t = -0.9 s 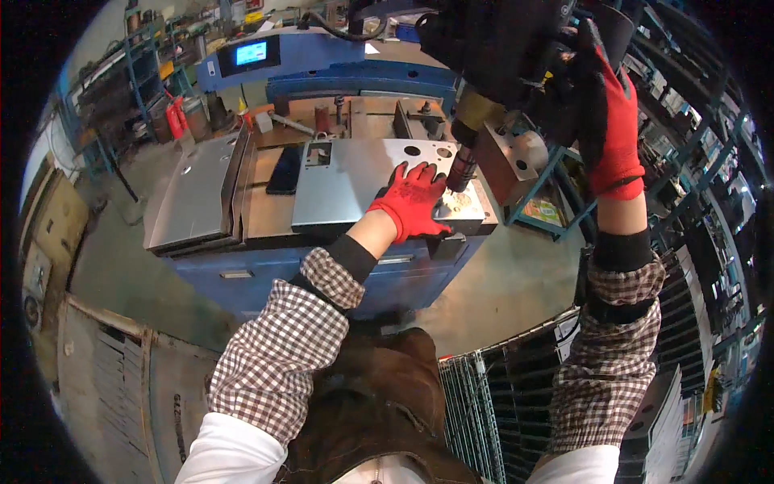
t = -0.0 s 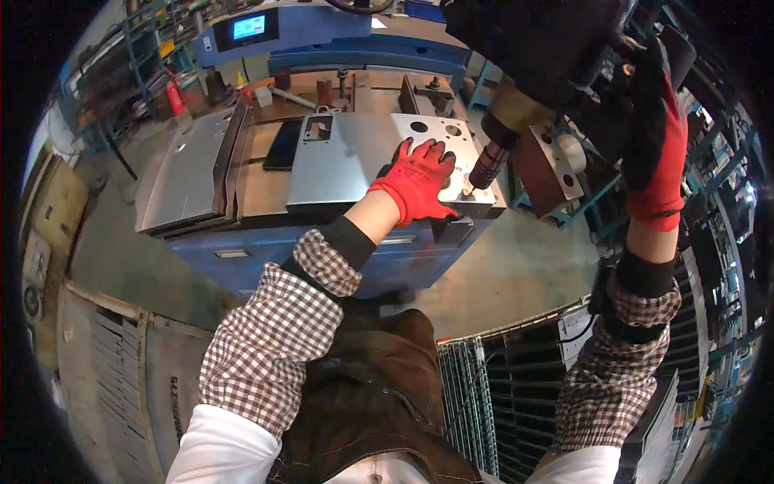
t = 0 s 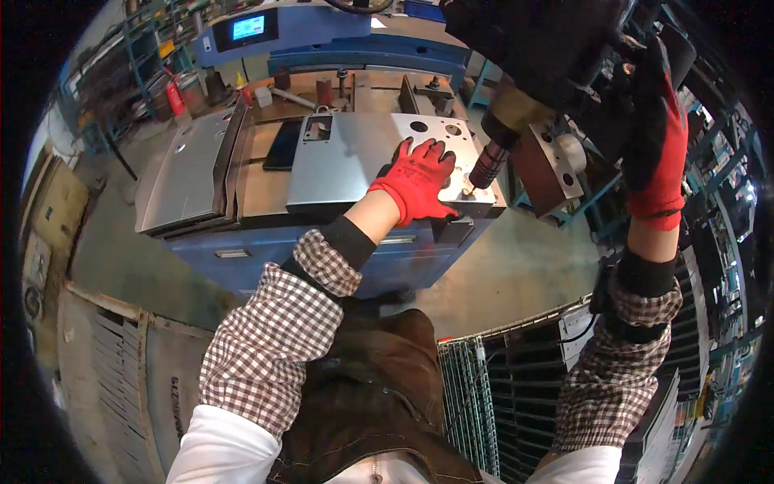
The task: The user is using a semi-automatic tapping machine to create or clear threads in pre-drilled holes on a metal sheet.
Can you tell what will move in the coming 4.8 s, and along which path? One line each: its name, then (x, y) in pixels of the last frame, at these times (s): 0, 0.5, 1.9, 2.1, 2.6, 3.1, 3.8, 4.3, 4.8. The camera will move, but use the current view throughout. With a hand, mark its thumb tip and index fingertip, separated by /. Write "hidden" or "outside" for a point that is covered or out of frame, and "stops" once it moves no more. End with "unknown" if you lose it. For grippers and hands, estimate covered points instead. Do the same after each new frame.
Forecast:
black tapping machine head with brass collar and handle: (542, 60) (545, 66) (555, 75) (559, 74) (557, 73) (563, 74) (568, 78) stops
right hand: (638, 89)/(638, 47) (643, 94)/(640, 52) (660, 91)/(661, 53) (669, 94)/(668, 61) (672, 91)/(671, 60) (682, 95)/(673, 63) (692, 98)/(676, 64) stops

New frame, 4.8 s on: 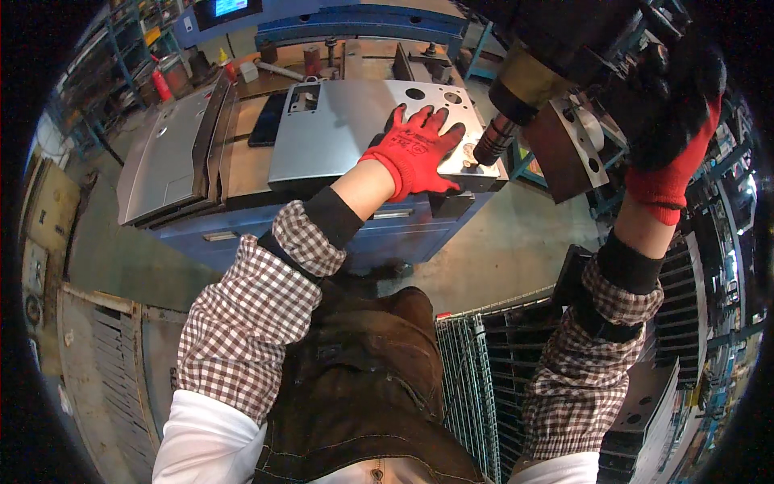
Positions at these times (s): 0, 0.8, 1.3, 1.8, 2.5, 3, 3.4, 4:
right hand: (697, 70)/(676, 34) (641, 139)/(622, 111) (491, 168)/(487, 153) (484, 172)/(487, 156) (492, 167)/(487, 155) (487, 169)/(485, 155) (575, 169)/(568, 154) (676, 114)/(682, 89)

